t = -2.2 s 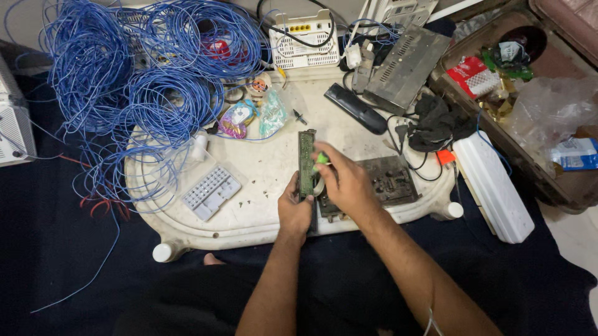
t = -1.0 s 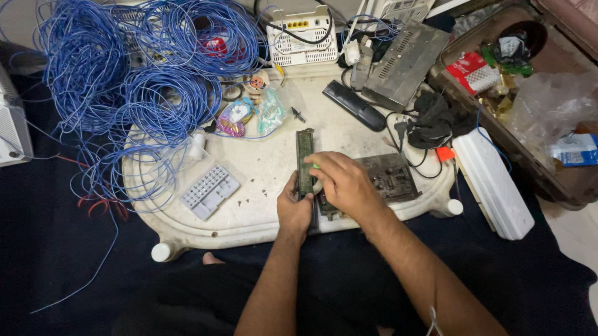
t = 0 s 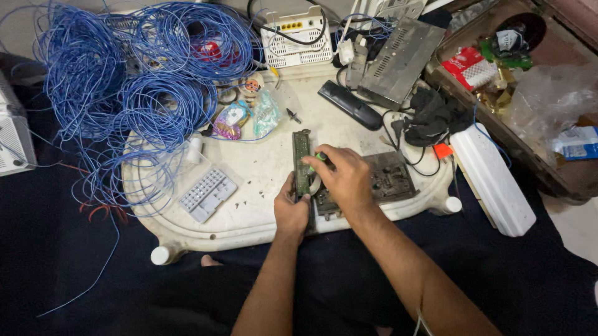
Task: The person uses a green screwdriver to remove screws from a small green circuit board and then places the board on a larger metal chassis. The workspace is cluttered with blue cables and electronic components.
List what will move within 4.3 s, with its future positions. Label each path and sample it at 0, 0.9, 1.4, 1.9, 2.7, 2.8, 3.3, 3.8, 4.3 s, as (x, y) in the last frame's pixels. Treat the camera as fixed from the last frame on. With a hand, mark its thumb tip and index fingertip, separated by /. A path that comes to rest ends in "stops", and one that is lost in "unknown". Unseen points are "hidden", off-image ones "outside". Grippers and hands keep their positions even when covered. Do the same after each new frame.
right hand: (307, 160)/(320, 151) (311, 159)/(312, 149) (323, 157)/(332, 152) (309, 172)/(321, 168) (324, 173)/(327, 163) (319, 173)/(325, 165) (313, 166)/(327, 161) (324, 167)/(322, 159) (318, 166)/(314, 155)

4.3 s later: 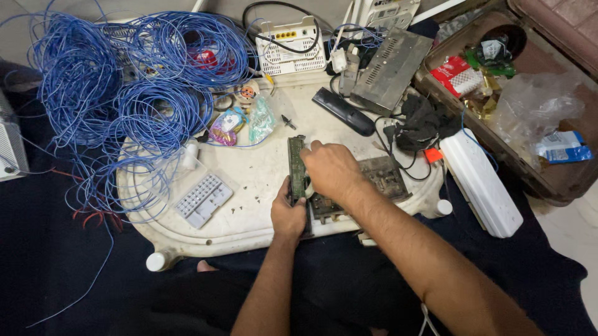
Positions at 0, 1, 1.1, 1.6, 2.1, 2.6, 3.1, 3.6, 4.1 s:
green-handled screwdriver: (307, 171) (332, 179) (331, 181) (315, 184) (319, 190) (321, 188) (320, 186) (320, 190) (339, 169)
narrow black panel with green circuit board: (297, 179) (297, 179) (295, 181) (302, 193) stops
left hand: (303, 200)/(287, 178) (304, 200)/(285, 175) (304, 205)/(285, 182) (242, 211)/(242, 207) (266, 202)/(257, 204) (262, 204)/(258, 209) (281, 203)/(281, 203) (275, 208)/(273, 205) (298, 202)/(285, 199)
right hand: (316, 170)/(311, 159) (329, 176)/(338, 175) (326, 175)/(330, 171) (318, 191)/(316, 174) (322, 194)/(319, 181) (323, 189)/(321, 176) (322, 190)/(320, 178) (322, 192)/(319, 182) (338, 174)/(342, 163)

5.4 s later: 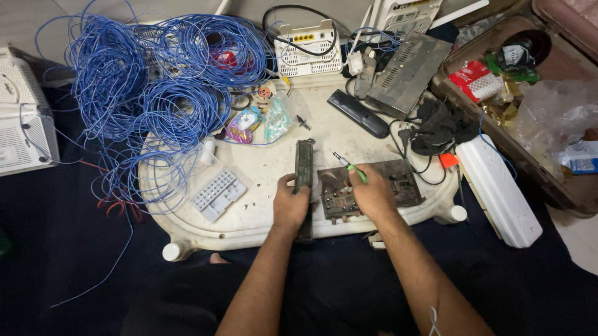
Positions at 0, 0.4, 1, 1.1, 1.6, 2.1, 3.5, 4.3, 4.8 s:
green-handled screwdriver: (351, 167) (367, 162) (371, 188) (368, 191) (368, 177) (357, 169) (361, 172) stops
narrow black panel with green circuit board: (304, 181) (282, 172) (307, 182) (311, 182) (314, 181) stops
left hand: (305, 188)/(294, 178) (289, 182)/(272, 171) (324, 187)/(310, 175) (330, 195)/(306, 174) (333, 206)/(306, 174) (337, 205)/(305, 173) stops
right hand: (351, 171)/(355, 168) (364, 166)/(371, 160) (378, 185)/(384, 195) (375, 193)/(384, 199) (370, 198)/(375, 195) (366, 195)/(370, 193) (368, 197)/(372, 194) stops

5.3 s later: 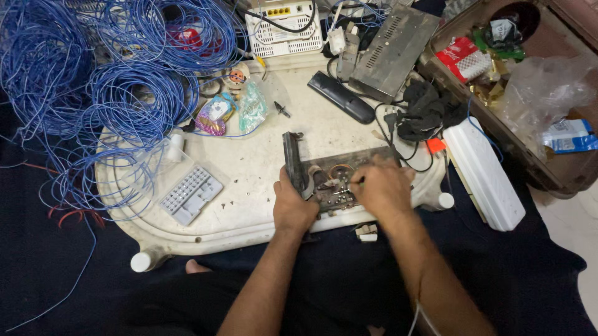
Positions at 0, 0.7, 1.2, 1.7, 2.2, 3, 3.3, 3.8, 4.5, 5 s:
left hand: (319, 199)/(286, 164) (330, 196)/(284, 165) (324, 198)/(284, 162) (328, 195)/(281, 164) (334, 195)/(286, 163) (319, 200)/(287, 162) (318, 200)/(287, 161) (318, 198)/(288, 162) (316, 198)/(288, 161) (310, 194)/(291, 158)
right hand: (351, 190)/(351, 183) (325, 195)/(331, 195) (324, 195)/(335, 195) (326, 198)/(334, 194) (323, 196)/(334, 197) (354, 178)/(359, 175) (369, 157)/(371, 144) (332, 197)/(341, 193) (340, 190)/(346, 182) (335, 195)/(336, 171)

